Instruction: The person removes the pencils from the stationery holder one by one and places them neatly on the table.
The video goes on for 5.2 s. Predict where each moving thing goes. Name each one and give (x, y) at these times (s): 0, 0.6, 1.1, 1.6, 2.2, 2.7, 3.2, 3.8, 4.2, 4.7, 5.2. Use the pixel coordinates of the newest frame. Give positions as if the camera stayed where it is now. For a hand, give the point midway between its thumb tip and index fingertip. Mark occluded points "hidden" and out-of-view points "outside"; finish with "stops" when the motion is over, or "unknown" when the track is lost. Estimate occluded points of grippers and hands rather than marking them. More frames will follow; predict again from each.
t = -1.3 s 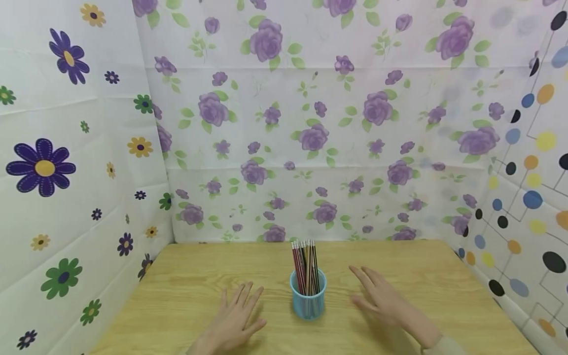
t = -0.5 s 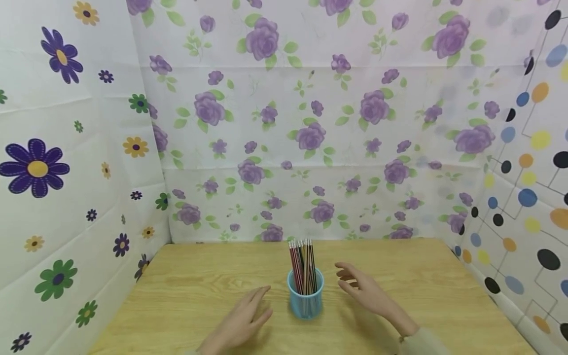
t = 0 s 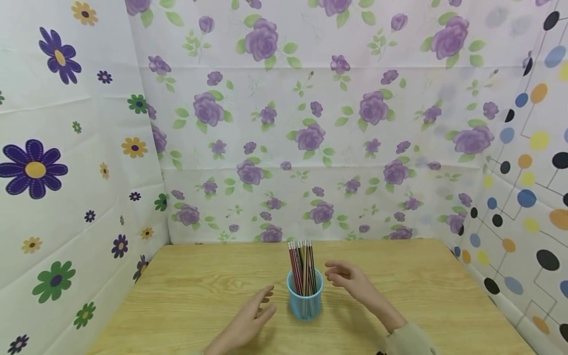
black striped pencil: (313, 275) (313, 275) (313, 275) (313, 275) (316, 270) (320, 259) (324, 253) (336, 250) (338, 257) (338, 269) (338, 281)
left hand: (272, 291) (282, 285) (290, 280) (294, 276) stops
right hand: (323, 267) (315, 261) (309, 261) (306, 262) (310, 254) (315, 246) (320, 241) (332, 234) (332, 241) (333, 252) (332, 265)

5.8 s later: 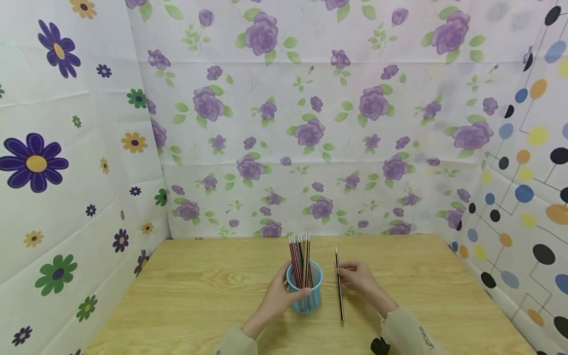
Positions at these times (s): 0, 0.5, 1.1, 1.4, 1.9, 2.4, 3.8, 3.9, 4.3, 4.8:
black striped pencil: (339, 284) (342, 289) (344, 292) stops
right hand: (333, 266) (334, 272) (337, 275) (337, 276) (336, 269) (328, 259) (310, 249) (308, 250) (304, 252) (302, 255)

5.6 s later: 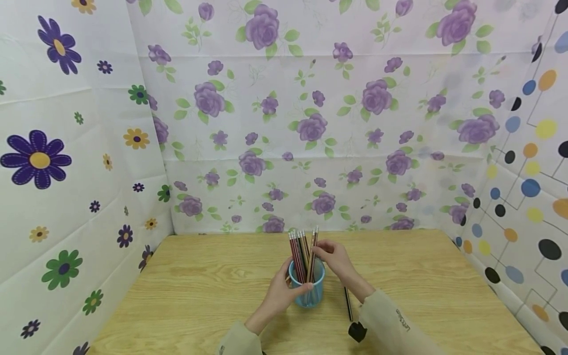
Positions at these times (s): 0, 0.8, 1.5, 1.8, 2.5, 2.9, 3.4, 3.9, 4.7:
red striped pencil: (313, 260) (318, 255) (325, 249) (329, 246) (337, 245) (339, 250) (342, 260) (344, 268) (350, 279)
right hand: (309, 244) (315, 237) (322, 232) (328, 229) (336, 228) (337, 233) (338, 240) (340, 247) (343, 257)

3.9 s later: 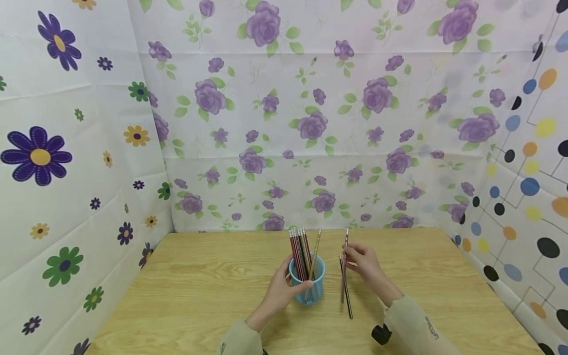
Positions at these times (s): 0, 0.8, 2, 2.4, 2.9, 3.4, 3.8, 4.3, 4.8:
red striped pencil: (344, 266) (350, 276) (352, 284) stops
right hand: (340, 245) (343, 255) (344, 264) (343, 264) (346, 263) (336, 254) (332, 251) (322, 246) (316, 244)

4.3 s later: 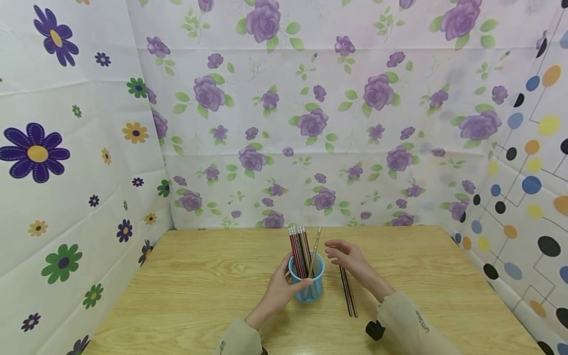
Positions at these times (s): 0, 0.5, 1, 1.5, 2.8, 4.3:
yellow patterned pencil: (313, 260) (313, 260) (313, 260) (314, 259) (318, 253) (331, 245)
right hand: (322, 244) (316, 242) (312, 241) (312, 242) (316, 234) (336, 223)

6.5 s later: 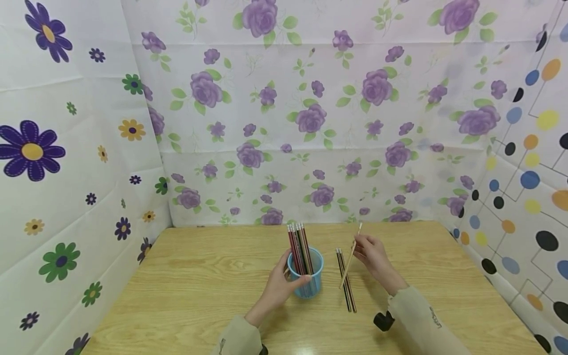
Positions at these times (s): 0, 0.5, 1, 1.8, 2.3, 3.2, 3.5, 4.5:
yellow patterned pencil: (351, 256) (353, 262) (356, 266) (359, 274) (358, 275) (356, 277) stops
right hand: (350, 235) (350, 240) (351, 243) (350, 249) (350, 250) (347, 255) (347, 257) (339, 241)

